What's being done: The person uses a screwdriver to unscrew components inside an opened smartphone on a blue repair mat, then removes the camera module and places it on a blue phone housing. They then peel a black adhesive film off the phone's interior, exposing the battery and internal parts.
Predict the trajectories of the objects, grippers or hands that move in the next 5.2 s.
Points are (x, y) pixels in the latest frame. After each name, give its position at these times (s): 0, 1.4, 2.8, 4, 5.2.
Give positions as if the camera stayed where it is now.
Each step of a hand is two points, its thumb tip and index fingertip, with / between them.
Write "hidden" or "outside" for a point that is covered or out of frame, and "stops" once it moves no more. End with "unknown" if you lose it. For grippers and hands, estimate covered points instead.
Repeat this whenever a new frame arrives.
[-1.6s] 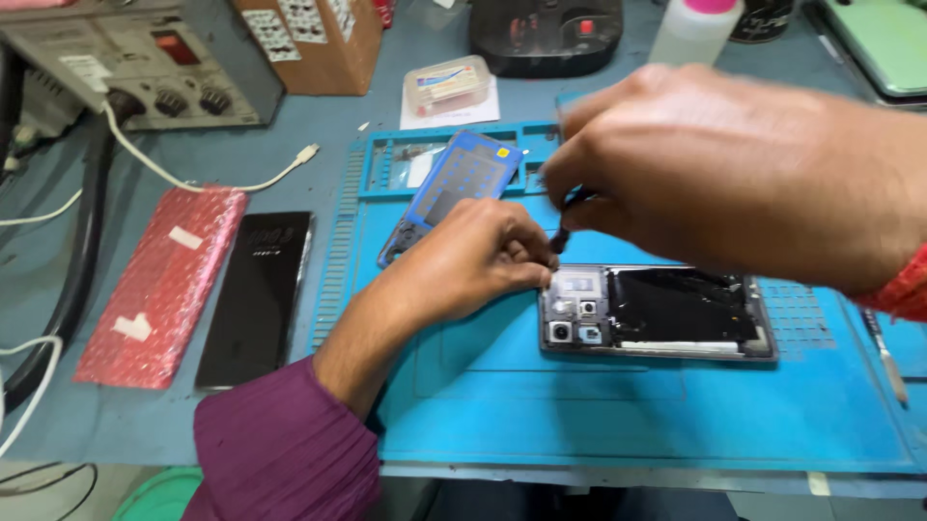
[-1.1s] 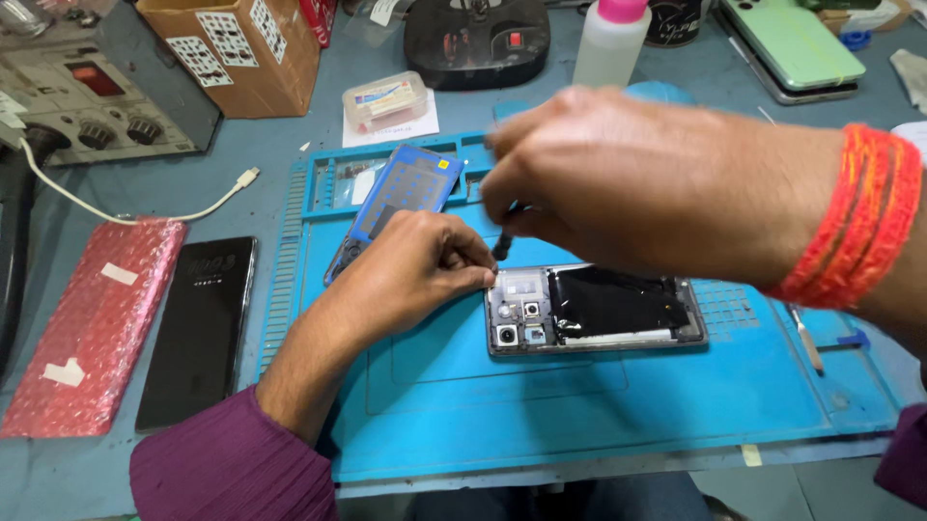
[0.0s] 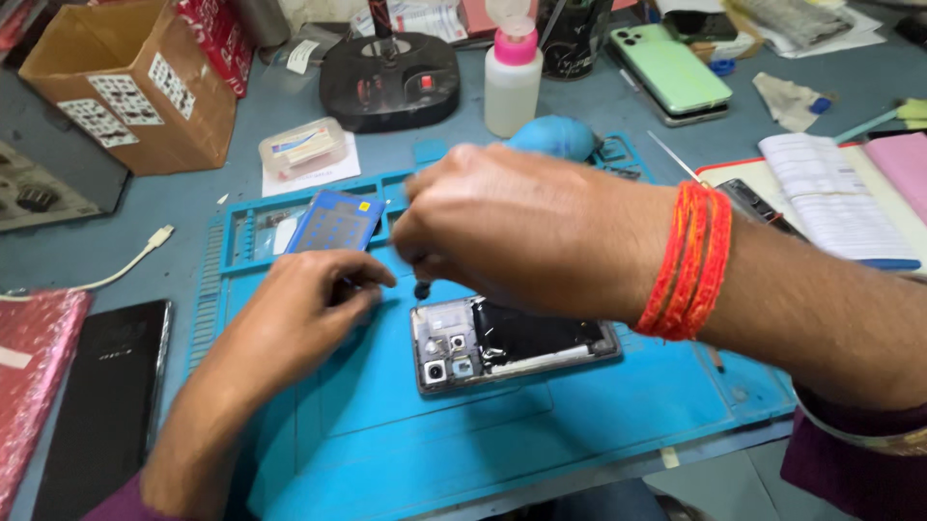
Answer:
black precision screwdriver: (423, 284) (433, 244) (432, 226) stops
left hand: (379, 298)/(390, 279) (419, 312)/(420, 299) (416, 307)/(422, 293) (402, 315)/(399, 301) (433, 291)/(439, 248)
right hand: (426, 276)/(413, 265) (413, 265)/(378, 199) (436, 247)/(389, 166) (442, 248)/(408, 175) (426, 247)/(385, 188)

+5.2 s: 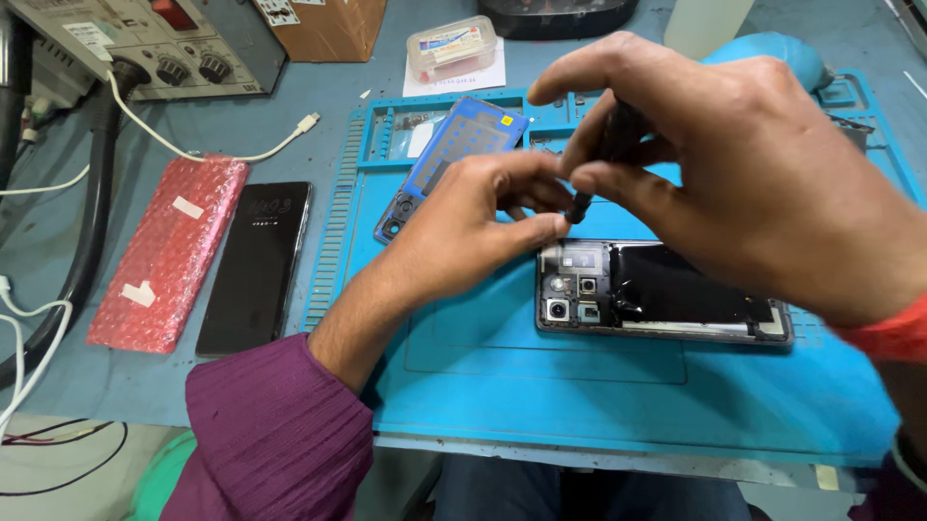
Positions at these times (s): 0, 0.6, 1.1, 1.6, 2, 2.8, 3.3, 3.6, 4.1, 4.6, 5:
black precision screwdriver: (601, 156) (591, 158) (583, 165) (578, 167) (577, 165) (589, 156) (630, 133) (640, 146) (644, 149) (646, 157) (641, 159)
left hand: (562, 231)/(580, 184) (586, 230)/(595, 117) (573, 216)/(581, 97) (590, 228)/(585, 113) (592, 224)/(593, 111) (554, 247)/(564, 234) (563, 243)/(558, 232) (567, 243)/(553, 234) (572, 243)/(557, 234) (583, 243)/(563, 231) (585, 238)/(570, 231)
right hand: (582, 175)/(554, 92) (580, 184)/(539, 83) (575, 194)/(521, 80) (574, 186)/(529, 79) (574, 189)/(530, 79) (583, 176)/(547, 64) (619, 157)/(593, 47) (636, 162)/(602, 70) (623, 170)/(608, 71) (627, 166)/(595, 93) (625, 186)/(589, 88)

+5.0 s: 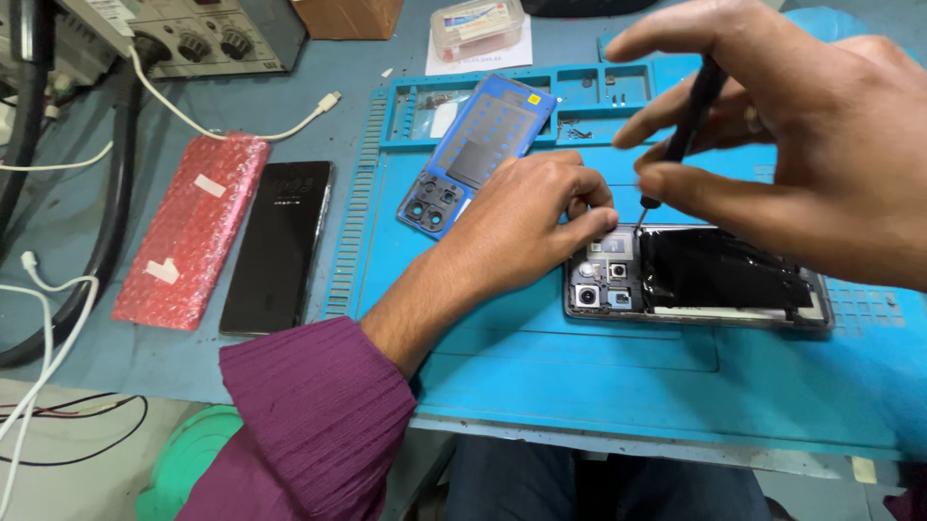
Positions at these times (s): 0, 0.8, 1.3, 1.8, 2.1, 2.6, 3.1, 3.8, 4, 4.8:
black precision screwdriver: (684, 133) (702, 127) (709, 126) (709, 116) (707, 123) (713, 120) (715, 124) (716, 127) (715, 135) (727, 120)
left hand: (614, 221)/(597, 213) (602, 213)/(619, 199) (615, 231)/(639, 222) stops
right hand: (663, 163)/(630, 57) (687, 155)/(650, 66) (690, 155)/(665, 53) (690, 133)/(686, 47) (685, 149)/(673, 55) (690, 140)/(681, 51) (700, 138)/(673, 62) (694, 139)/(679, 61) (697, 148)/(674, 64) (709, 149)/(690, 57)

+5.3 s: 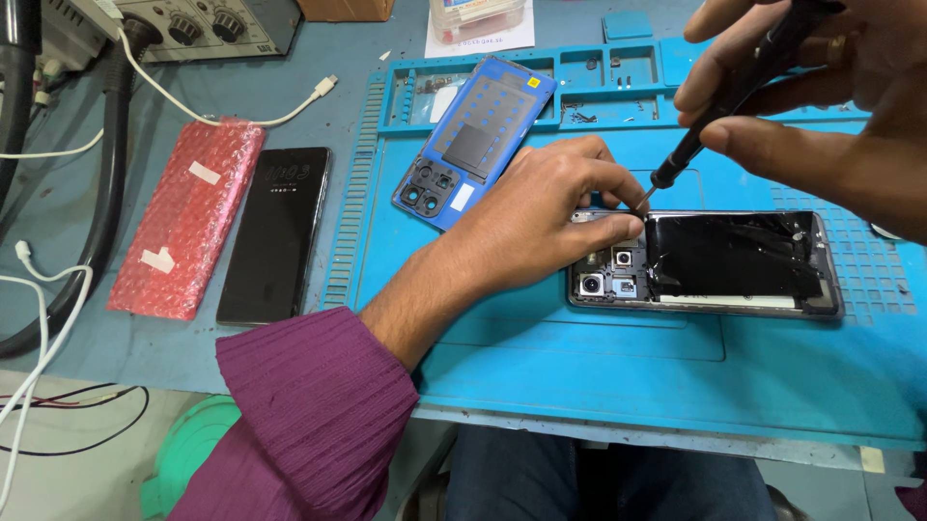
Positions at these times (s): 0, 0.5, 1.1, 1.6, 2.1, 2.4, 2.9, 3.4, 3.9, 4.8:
black precision screwdriver: (731, 98) (687, 159) (676, 175) (661, 174) (662, 182) (658, 172) (670, 184) (669, 187) (669, 176) (672, 179)
left hand: (637, 228)/(638, 213) (530, 208)/(523, 190) (569, 222)/(567, 189) (632, 239)/(655, 85) (648, 264)/(680, 117) (628, 263)/(657, 132) (634, 258)/(667, 112) (630, 260)/(662, 141) (643, 265)/(672, 124) (641, 272)/(669, 125)
right hand: (708, 126)/(710, 68) (676, 175)/(663, 86) (661, 199)/(641, 95) (649, 214)/(600, 104) (659, 216)/(598, 115) (648, 212)/(588, 102) (647, 237)/(589, 129) (646, 250)/(593, 126) (634, 231)/(594, 123) (655, 216)/(616, 115)

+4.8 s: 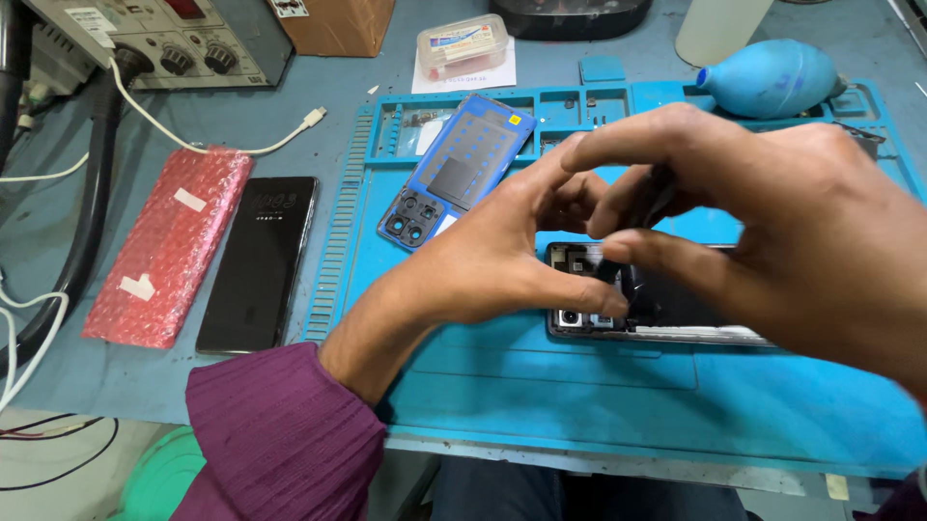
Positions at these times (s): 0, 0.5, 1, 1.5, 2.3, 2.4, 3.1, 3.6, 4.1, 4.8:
black precision screwdriver: (639, 217) (634, 223) (638, 208) (652, 192) (636, 234) (633, 239) (629, 258) (639, 245) (639, 241) (647, 248)
opened smartphone with exposed internals: (671, 294) (671, 294) (671, 294) (671, 294) (671, 294) (671, 294) (681, 313) (686, 314) (693, 312) (684, 295)
left hand: (613, 304)/(638, 165) (609, 298)/(644, 164) (598, 320)/(636, 178) (584, 319)/(583, 285) (538, 292)/(531, 268) (546, 295)/(538, 267) (553, 274)/(563, 261) (525, 240)/(531, 217) (576, 348)/(613, 197) (585, 344)/(612, 222)
right hand: (624, 251)/(585, 156) (635, 264)/(576, 167) (633, 238)/(607, 118) (643, 224)/(638, 88) (635, 260)/(596, 152) (628, 266)/(593, 160) (627, 290)/(587, 212) (610, 266)/(601, 192) (612, 276)/(598, 211) (638, 266)/(608, 205)

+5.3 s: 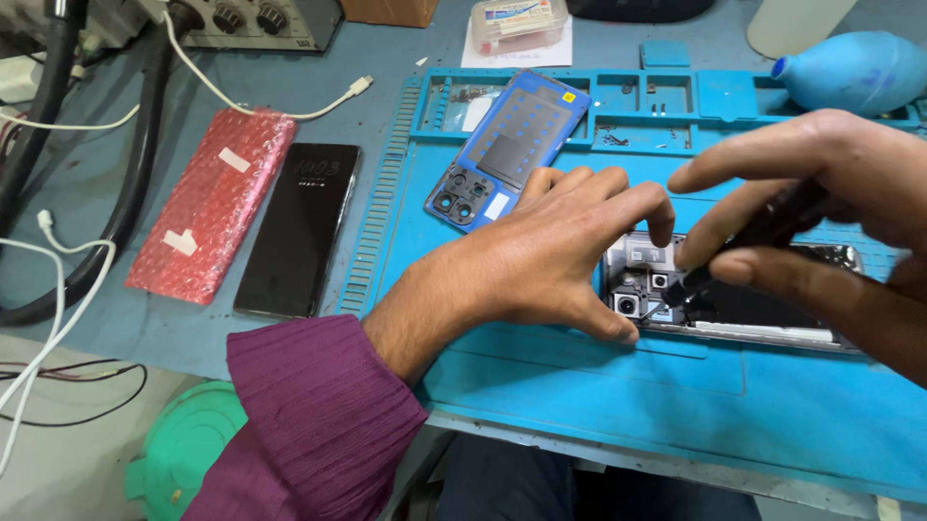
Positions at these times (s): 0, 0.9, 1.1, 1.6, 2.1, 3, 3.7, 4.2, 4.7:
black precision screwdriver: (742, 243) (726, 240) (699, 246) (723, 238) (722, 235) (736, 238) (781, 240) (741, 256) (741, 245)
opened smartphone with exposed internals: (733, 291) (729, 291) (735, 290) (737, 292) (749, 292) (765, 290) (782, 284) (774, 281) (766, 278)
left hand: (621, 346)/(663, 238) (678, 336)/(727, 176) (682, 311)/(727, 175) (666, 335)/(719, 168) (673, 324)/(732, 156) (674, 329)/(737, 178) (667, 322)/(714, 237) (666, 333)/(710, 243) (671, 317)/(735, 189)
right hand: (717, 259)/(690, 174) (704, 261)/(678, 165) (694, 269)/(675, 176) (684, 266)/(674, 158) (684, 274)/(668, 178) (704, 277)/(673, 169) (725, 273)/(720, 192) (714, 309)/(693, 191) (721, 282)/(715, 156)

